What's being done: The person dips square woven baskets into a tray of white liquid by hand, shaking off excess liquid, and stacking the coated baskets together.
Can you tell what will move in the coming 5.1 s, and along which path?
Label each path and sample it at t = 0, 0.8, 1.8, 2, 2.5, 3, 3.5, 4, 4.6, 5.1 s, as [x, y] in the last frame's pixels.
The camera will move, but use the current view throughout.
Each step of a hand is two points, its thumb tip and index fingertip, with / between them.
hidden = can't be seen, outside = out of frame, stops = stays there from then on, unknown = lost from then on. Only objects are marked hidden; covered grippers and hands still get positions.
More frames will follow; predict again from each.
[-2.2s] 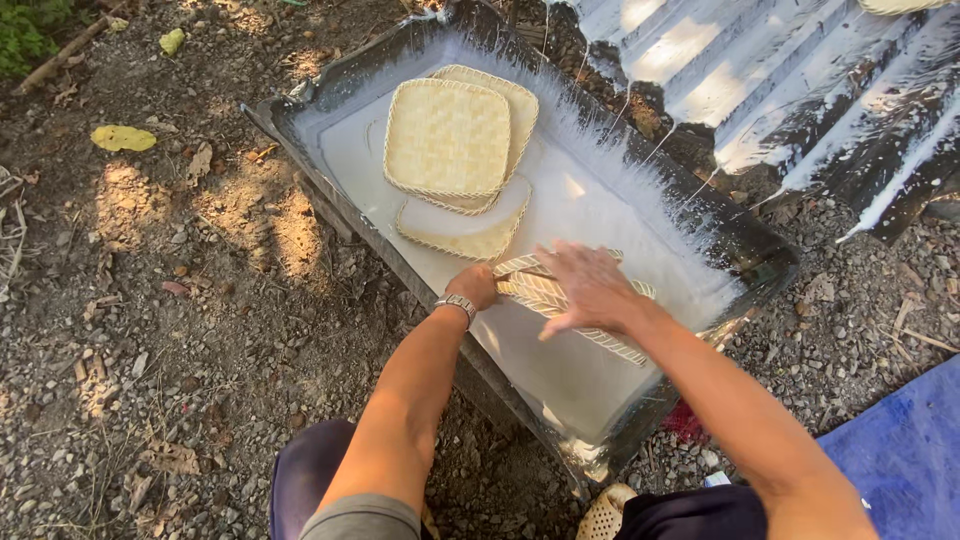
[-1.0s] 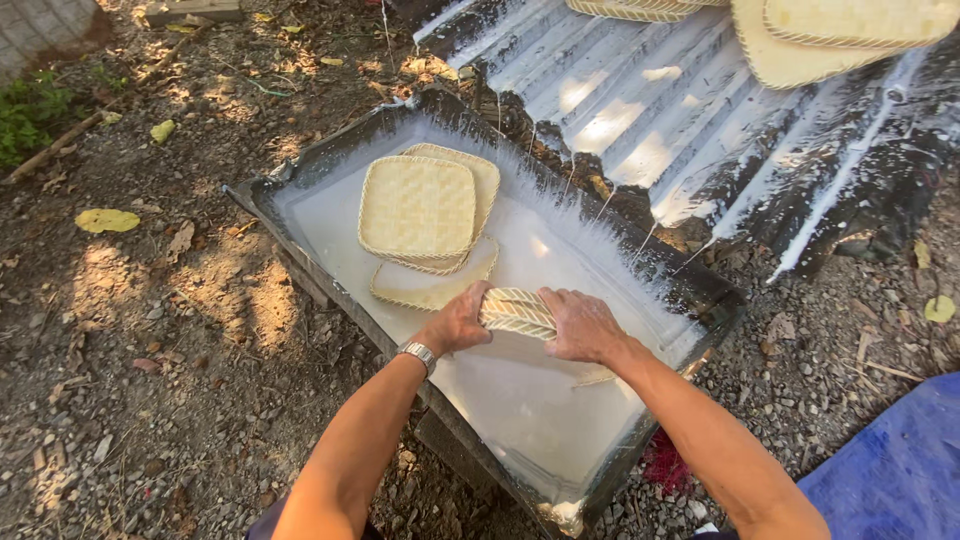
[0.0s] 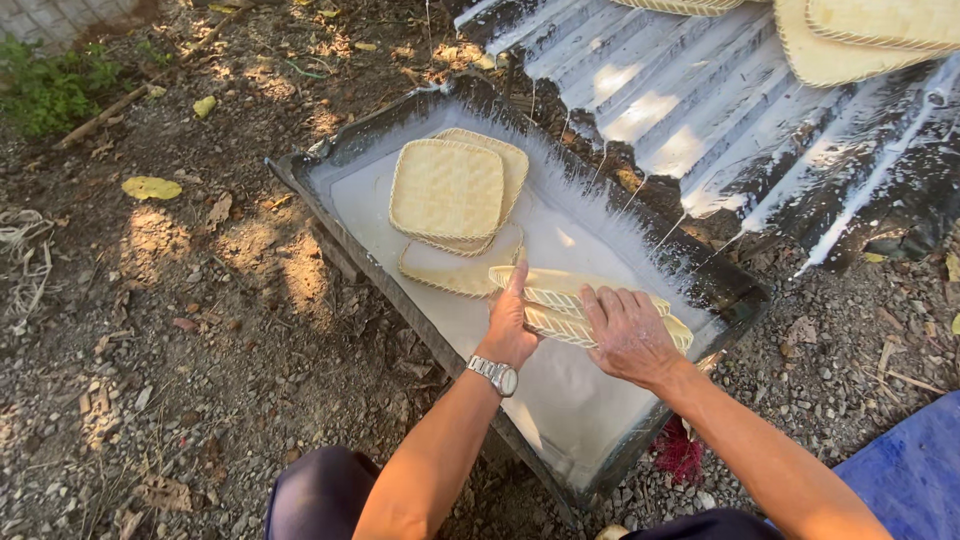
stack of square woven baskets: [578, 307] [550, 284] [631, 150] outside hidden hidden hidden hidden hidden hidden
stack of square woven baskets: [450, 189] [450, 189] [450, 189] [450, 189] [450, 189] [440, 158] [444, 154] [475, 135] [542, 253] [593, 331]
left hand: [522, 264]/[538, 271] [487, 292]/[481, 244] [520, 158]/[552, 110] outside [482, 239]/[463, 216] [455, 262]/[455, 227] [457, 248]/[460, 234] [485, 254]/[486, 240] [517, 284]/[512, 259] [539, 326]/[554, 302]
right hand: [591, 345]/[587, 284] [643, 283]/[610, 288] [732, 170]/[732, 139] outside [570, 338]/[570, 306] [588, 352]/[592, 328] [599, 359]/[605, 338] [568, 264]/[554, 277] [615, 310]/[610, 287] [653, 332]/[652, 325]

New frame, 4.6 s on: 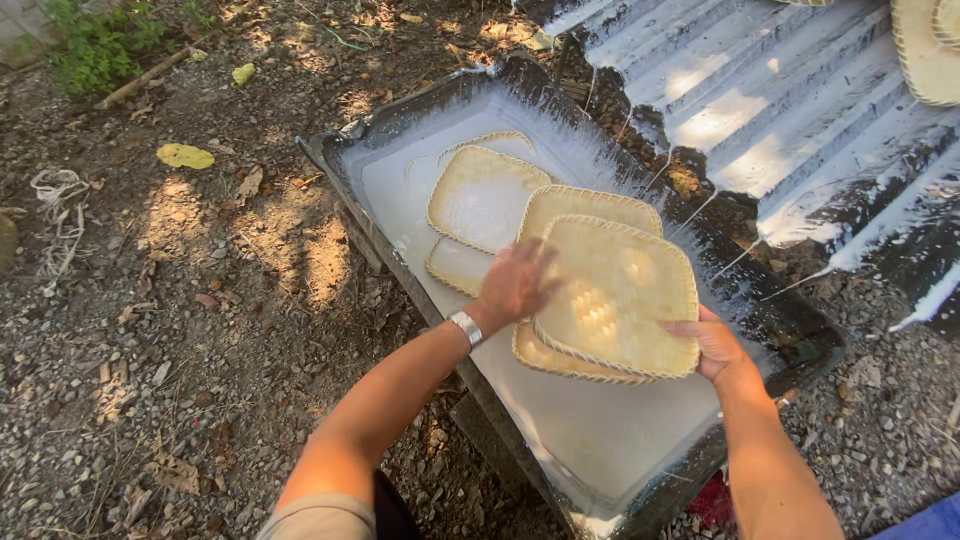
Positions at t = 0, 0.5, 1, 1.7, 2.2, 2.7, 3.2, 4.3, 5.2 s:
stack of square woven baskets: [612, 293] [648, 366] [680, 345] [686, 346] [635, 321] [694, 296] [588, 306] [607, 344] [633, 316]
left hand: [558, 293]/[555, 265] [574, 333]/[592, 309] [586, 354]/[592, 318] [529, 295]/[507, 308] [534, 296]/[501, 301] [509, 295]/[499, 290] [515, 269]/[499, 279] [550, 318]/[527, 326] [534, 288]/[543, 303]
right hand: [662, 329]/[658, 301] [700, 354]/[698, 344] [718, 314]/[743, 314] [720, 333]/[746, 335] [672, 331]/[689, 317] [769, 299]/[771, 284] [623, 313]/[660, 313] [621, 346]/[643, 360] [661, 326]/[683, 336]

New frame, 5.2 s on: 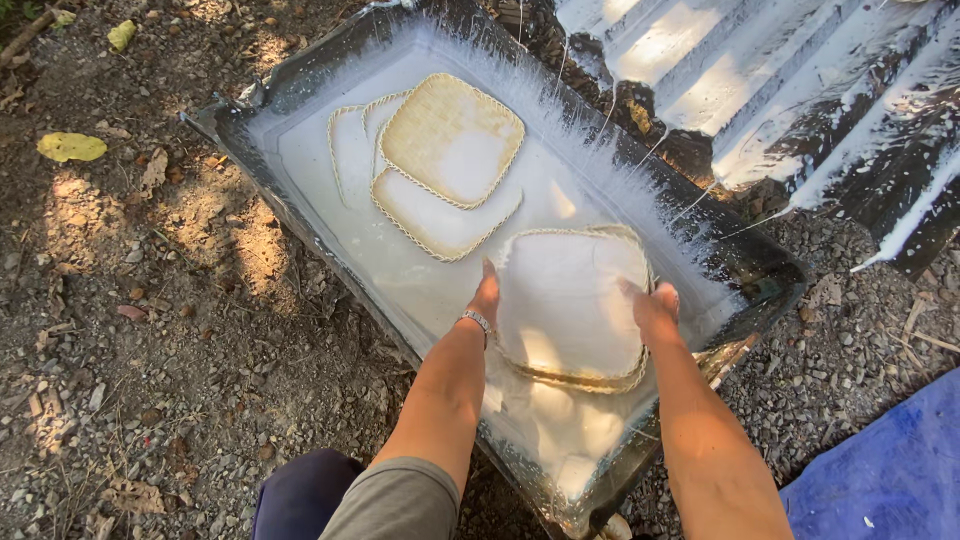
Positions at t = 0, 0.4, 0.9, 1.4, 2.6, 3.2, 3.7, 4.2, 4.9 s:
stack of square woven baskets: [571, 306] [575, 270] [604, 266] [585, 304] [587, 308] [595, 302] [619, 311] hidden hidden
left hand: [484, 259]/[499, 271] [476, 230]/[496, 229] [519, 214]/[523, 222] [533, 306]/[526, 259] [568, 366]/[578, 308] [600, 415]/[602, 338] [479, 277]/[457, 238] [476, 290]/[457, 262] [447, 230]/[421, 223]
right hand: [619, 285]/[643, 292] [632, 258]/[657, 248] [666, 270]/[680, 250] [634, 292]/[635, 277] [662, 273]/[635, 274] [649, 307]/[650, 289] [724, 307]/[716, 286] unknown

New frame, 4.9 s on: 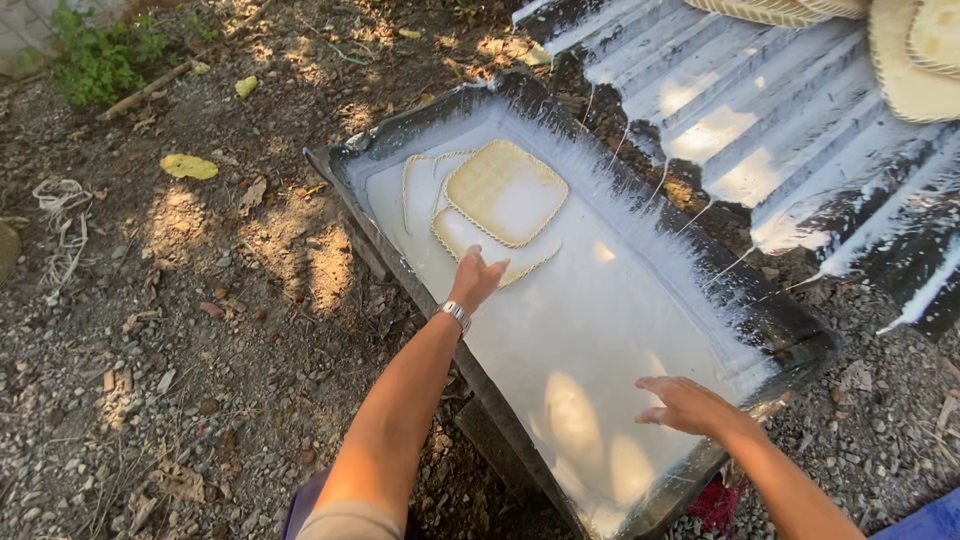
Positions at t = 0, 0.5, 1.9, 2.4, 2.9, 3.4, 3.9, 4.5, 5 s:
stack of square woven baskets: [504, 198] [504, 198] [571, 365] [598, 376] [625, 313] [597, 329] [619, 343] [604, 358] [589, 368]
left hand: [506, 264]/[482, 256] [502, 317]/[516, 246] [503, 296]/[483, 267] [537, 346]/[525, 335] [574, 300]/[544, 238] [605, 294]/[605, 277] [639, 309]/[634, 294] [609, 332]/[610, 306] [603, 352]/[619, 327]
right hand: [644, 418]/[642, 381] [655, 432]/[655, 398] [602, 402]/[640, 385] [639, 376]/[667, 360] [671, 301]/[683, 279] [648, 341]/[656, 308] [676, 337]/[673, 303] [673, 312]/[663, 314] [650, 321]/[609, 337]

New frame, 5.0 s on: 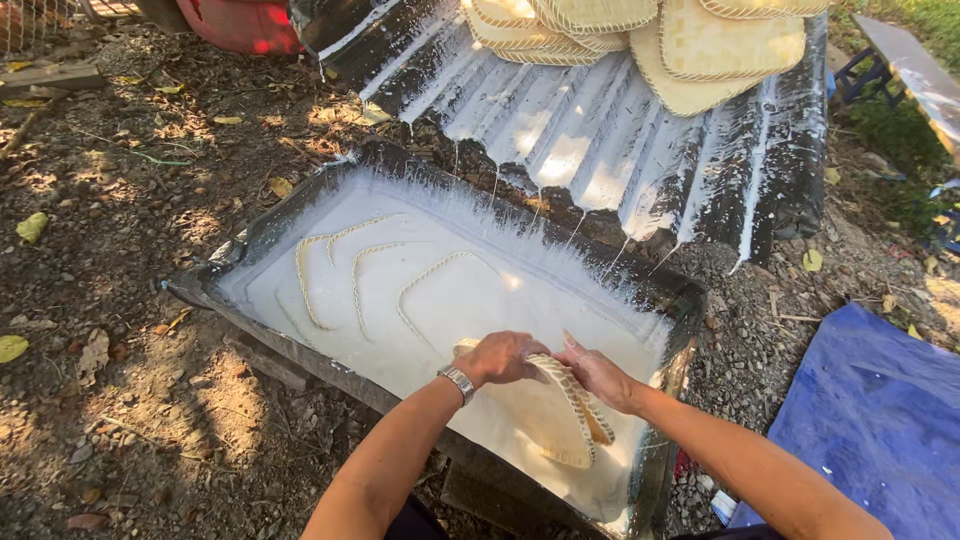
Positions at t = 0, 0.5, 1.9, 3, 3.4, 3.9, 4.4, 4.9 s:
stack of square woven baskets: [540, 402] [517, 330] hidden hidden hidden hidden hidden hidden
stack of square woven baskets: [384, 285] [384, 285] [384, 285] [384, 285] [358, 279] [385, 289] [403, 293] [410, 315]
left hand: [541, 379]/[544, 350] [495, 310]/[482, 289] [440, 328]/[420, 298] [381, 325]/[341, 309] [349, 304]/[279, 303] [361, 306]/[283, 310] [363, 326]/[317, 343] [385, 349]/[342, 381]
right hand: [570, 337]/[540, 363] [594, 315]/[599, 319] outside [547, 388]/[548, 356] [511, 357]/[536, 327] [492, 345]/[510, 325] [480, 356]/[490, 334] [509, 345]/[511, 333]

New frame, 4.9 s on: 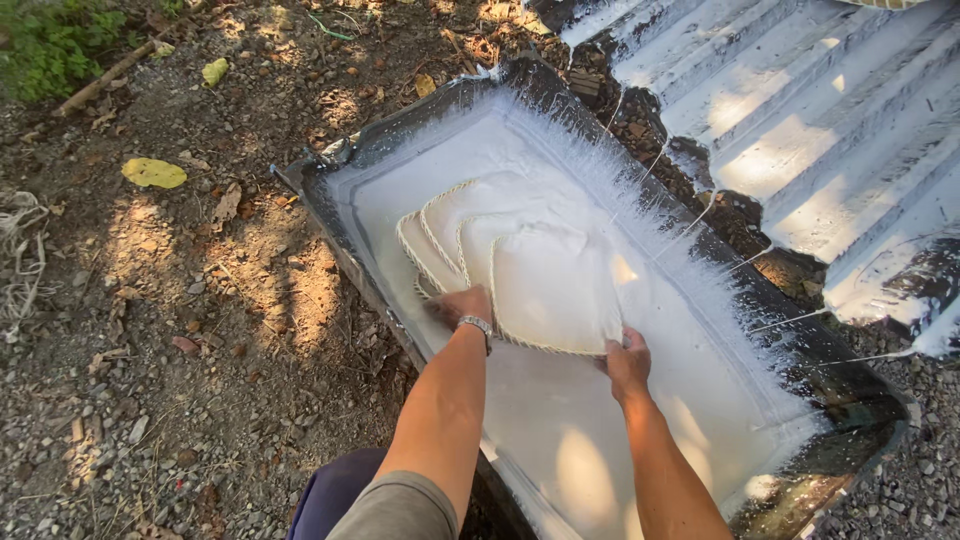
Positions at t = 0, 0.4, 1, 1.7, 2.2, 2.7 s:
stack of square woven baskets: [513, 267] [516, 325] [589, 478] [570, 462] [580, 489] [666, 445]
left hand: [476, 289]/[426, 303] [464, 279]/[432, 276] [548, 319]/[514, 278] [538, 322]/[542, 324] [530, 316]/[542, 320] [534, 315]/[548, 317]
right hand: [608, 341]/[616, 327] [609, 362]/[611, 340] [592, 314]/[559, 323] [551, 359]/[612, 303] [601, 370]/[628, 321] [727, 369]/[761, 308]

